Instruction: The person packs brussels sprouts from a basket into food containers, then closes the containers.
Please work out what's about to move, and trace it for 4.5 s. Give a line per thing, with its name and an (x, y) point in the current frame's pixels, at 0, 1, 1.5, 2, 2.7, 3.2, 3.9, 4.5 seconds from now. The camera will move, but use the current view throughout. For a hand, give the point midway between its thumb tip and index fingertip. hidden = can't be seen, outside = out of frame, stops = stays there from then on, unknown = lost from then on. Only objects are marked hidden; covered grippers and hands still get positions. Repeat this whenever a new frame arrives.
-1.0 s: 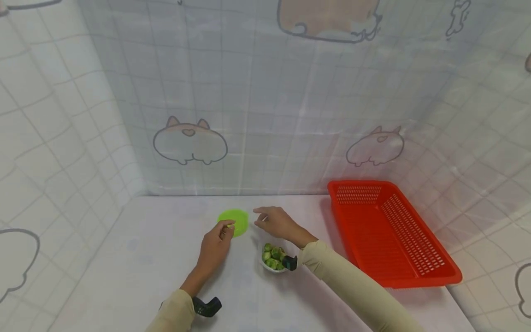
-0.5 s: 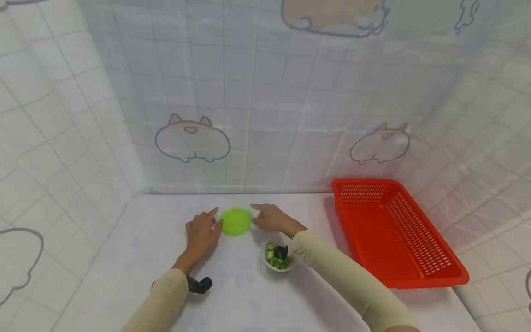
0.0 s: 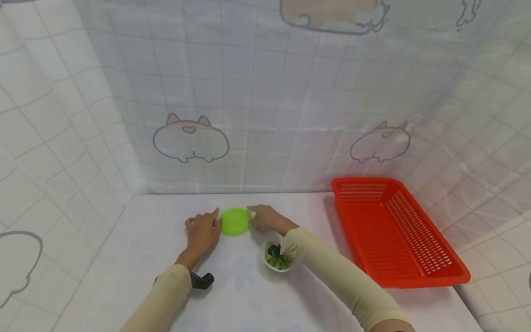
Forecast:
round green plastic lid: (235, 221) (234, 221) (235, 220) (240, 220) (255, 221) (268, 231) (280, 246) (282, 249)
left hand: (211, 215) (211, 218) (212, 216) (218, 215) (233, 216) (244, 226) (256, 240) (259, 243)
right hand: (241, 216) (239, 218) (241, 216) (246, 216) (262, 220) (275, 230) (288, 245) (290, 246)

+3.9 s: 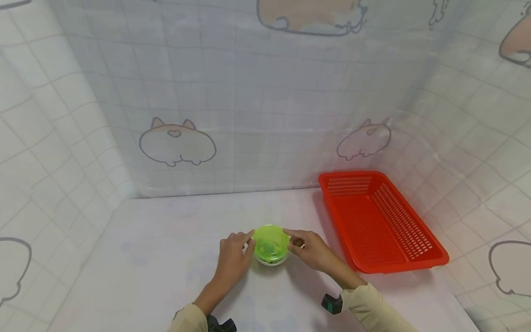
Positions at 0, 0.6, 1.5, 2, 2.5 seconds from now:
left hand: (247, 238) (249, 241) (248, 247) (247, 252) (248, 252)
right hand: (278, 241) (280, 242) (282, 250) stops

